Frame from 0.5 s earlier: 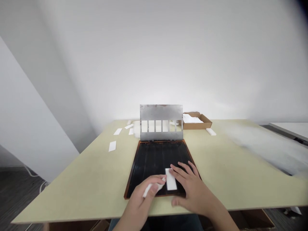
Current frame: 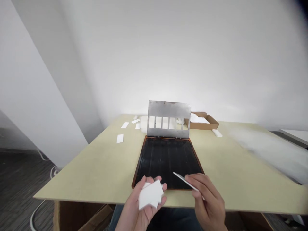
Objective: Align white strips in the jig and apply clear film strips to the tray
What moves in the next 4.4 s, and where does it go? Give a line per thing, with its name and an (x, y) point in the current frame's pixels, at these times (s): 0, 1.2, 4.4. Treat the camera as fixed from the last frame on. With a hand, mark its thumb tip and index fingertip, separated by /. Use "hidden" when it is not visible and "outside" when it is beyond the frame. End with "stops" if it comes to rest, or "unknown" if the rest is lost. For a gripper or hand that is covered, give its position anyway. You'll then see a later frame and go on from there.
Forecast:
stack of white cards: hidden (164, 214) (169, 223)
right hand: (190, 191)/(182, 182) (169, 204)/(165, 187) outside/(159, 198)

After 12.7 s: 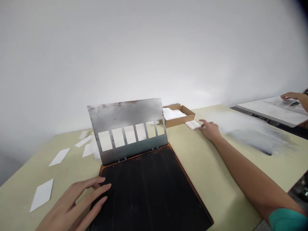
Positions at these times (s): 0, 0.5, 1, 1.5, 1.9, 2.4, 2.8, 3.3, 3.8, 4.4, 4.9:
clear film sheet: hidden hidden hidden hidden (69, 118) (39, 139) (85, 180) hidden hidden hidden hidden
right hand: (200, 128)/(201, 123) (201, 127)/(200, 123) (201, 125)/(201, 121) (200, 124)/(200, 121) (202, 119)/(202, 117) unknown

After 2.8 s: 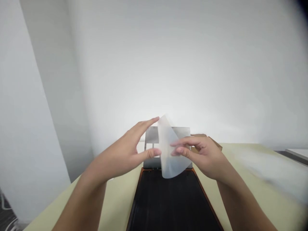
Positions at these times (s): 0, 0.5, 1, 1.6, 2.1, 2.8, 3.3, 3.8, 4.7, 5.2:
clear film sheet: (171, 150) (157, 170) (162, 183) (151, 187) (162, 191) (159, 189) (160, 188) (160, 185) (167, 196) (171, 197)
left hand: (159, 151)/(157, 121) (156, 144)/(155, 151) (161, 159)/(156, 166) (161, 153)/(167, 159) (173, 141)/(174, 144) (173, 149)/(173, 152) (172, 152)/(175, 155) (172, 152)/(175, 154) (168, 152)/(177, 155) (168, 151)/(173, 158)
right hand: (177, 148)/(172, 146) (174, 149)/(173, 160) (173, 151)/(170, 151) (178, 150)/(176, 156) (191, 169)/(185, 180) (180, 148)/(179, 154) (178, 151)/(180, 159) (176, 148)/(178, 157) (181, 150)/(183, 161) (181, 149)/(187, 163)

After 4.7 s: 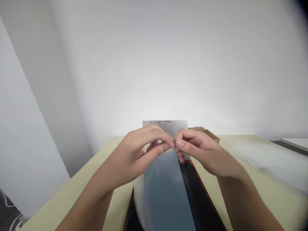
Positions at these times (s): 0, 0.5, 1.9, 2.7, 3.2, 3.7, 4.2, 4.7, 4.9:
clear film sheet: (164, 189) (167, 190) (202, 177) (224, 174) (223, 189) stops
clear film strip: hidden hidden (167, 156) (142, 135) (142, 172) (141, 206) (141, 219) stops
clear film strip: hidden hidden (172, 147) (145, 132) (149, 170) (152, 205) (152, 217) stops
left hand: (164, 145)/(173, 148) (163, 144)/(169, 151) (135, 154)/(134, 169) (125, 117)/(123, 117) (142, 162)/(149, 162) outside outside/(143, 206) outside/(146, 206) outside/(146, 206)
right hand: (177, 142)/(179, 154) (177, 142)/(184, 156) (216, 117)/(217, 130) (249, 161)/(256, 175) (270, 205)/(279, 217) unknown

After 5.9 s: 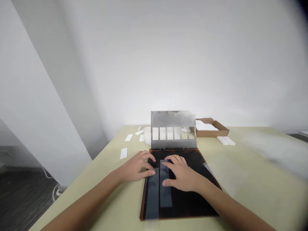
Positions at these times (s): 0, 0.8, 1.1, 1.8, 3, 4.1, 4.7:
clear film sheet: (227, 175) (227, 175) (227, 175) (227, 175) (227, 175) (224, 173) (198, 139)
clear film strip: (153, 194) (159, 161) (158, 163) (156, 163) (156, 163) (158, 172) (158, 172)
clear film strip: (166, 184) (165, 167) (165, 166) (164, 166) (164, 166) (168, 172) (168, 172)
left hand: (155, 172)/(157, 171) (149, 167)/(156, 158) (152, 174)/(157, 164) (152, 171)/(156, 161) (151, 168)/(157, 157) (146, 155)/(149, 147) (196, 145)/(205, 127)
right hand: (162, 182)/(162, 164) (168, 175)/(167, 167) (168, 175)/(166, 164) (167, 176)/(166, 162) (167, 175)/(166, 161) (230, 177)/(244, 168) (208, 146)/(206, 136)

